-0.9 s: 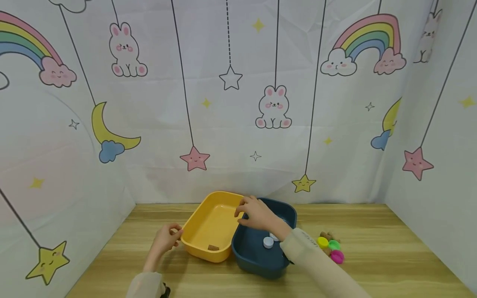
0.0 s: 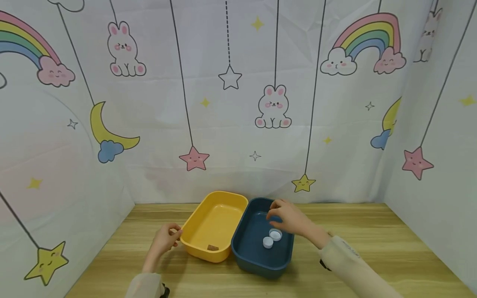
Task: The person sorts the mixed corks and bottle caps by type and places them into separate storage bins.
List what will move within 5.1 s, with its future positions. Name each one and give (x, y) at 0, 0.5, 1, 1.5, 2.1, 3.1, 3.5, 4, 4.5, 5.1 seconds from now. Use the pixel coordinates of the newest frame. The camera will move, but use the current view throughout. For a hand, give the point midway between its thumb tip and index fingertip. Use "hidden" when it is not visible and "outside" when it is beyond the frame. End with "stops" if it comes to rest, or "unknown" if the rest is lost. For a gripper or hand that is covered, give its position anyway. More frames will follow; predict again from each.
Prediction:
yellow bottle cap: (322, 242) (322, 242) (322, 242) (322, 242) (322, 242) (321, 242) (321, 241) (315, 232) (302, 223) (282, 223)
right hand: (263, 221) (289, 220) (309, 226) (315, 237) (315, 242) (315, 240) (313, 238) (308, 230) (296, 222) (276, 222)

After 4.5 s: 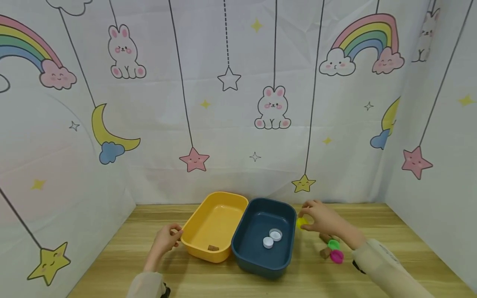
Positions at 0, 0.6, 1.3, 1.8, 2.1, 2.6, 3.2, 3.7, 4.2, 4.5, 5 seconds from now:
yellow bottle cap: (302, 223) (282, 223) (269, 231) (271, 265) stops
right hand: (296, 222) (276, 222) (263, 230) (260, 233) (261, 232) (267, 229) (282, 226) (300, 221) (316, 225) (318, 229) (317, 233)

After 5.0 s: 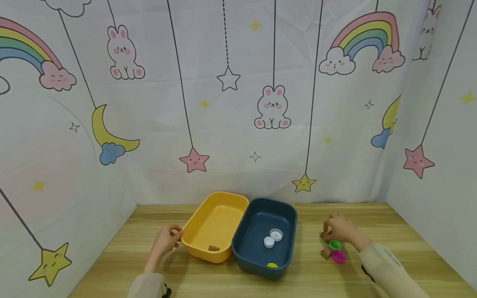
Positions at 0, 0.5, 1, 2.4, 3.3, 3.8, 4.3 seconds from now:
brown cork: (325, 237) (325, 236) (324, 237) (298, 215) (259, 221) (239, 219) (226, 221)
right hand: (318, 233) (319, 235) (318, 235) (291, 215) (254, 221) (234, 219) (222, 220)

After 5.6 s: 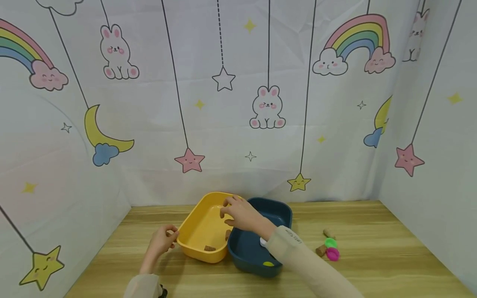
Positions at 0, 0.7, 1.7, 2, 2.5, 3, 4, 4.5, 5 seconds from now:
right hand: (219, 219) (239, 221) (280, 220) (292, 221) (308, 229) (319, 240) (325, 251) (322, 250) (320, 247)

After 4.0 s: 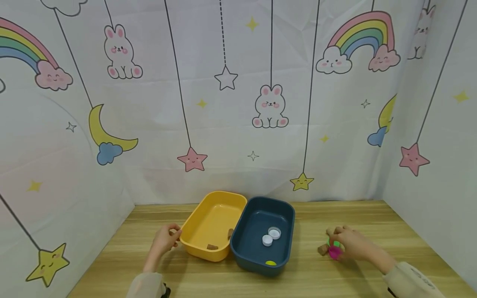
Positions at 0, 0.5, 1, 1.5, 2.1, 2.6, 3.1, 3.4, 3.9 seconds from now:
magenta bottle cap: (335, 252) (332, 250) (329, 248) (329, 249) (327, 241) (320, 229) (296, 220) (282, 219) (269, 227)
right hand: (328, 251) (325, 250) (323, 247) (326, 249) (325, 241) (318, 231) (293, 222) (280, 220) (267, 228)

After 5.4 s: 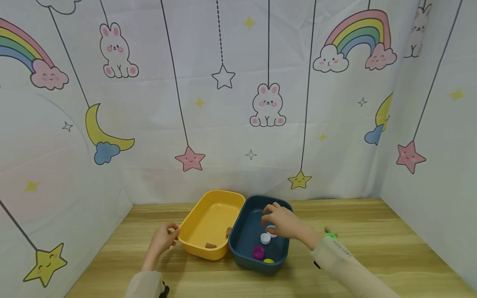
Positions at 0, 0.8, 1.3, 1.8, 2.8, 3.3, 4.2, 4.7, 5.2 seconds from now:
brown cork: (307, 233) (307, 233) (307, 233) (307, 233) (306, 232) (307, 226) (294, 214) (271, 212) (247, 214)
right hand: (260, 228) (288, 213) (298, 219) (298, 228) (300, 230) (299, 224) (288, 213) (267, 213) (244, 215)

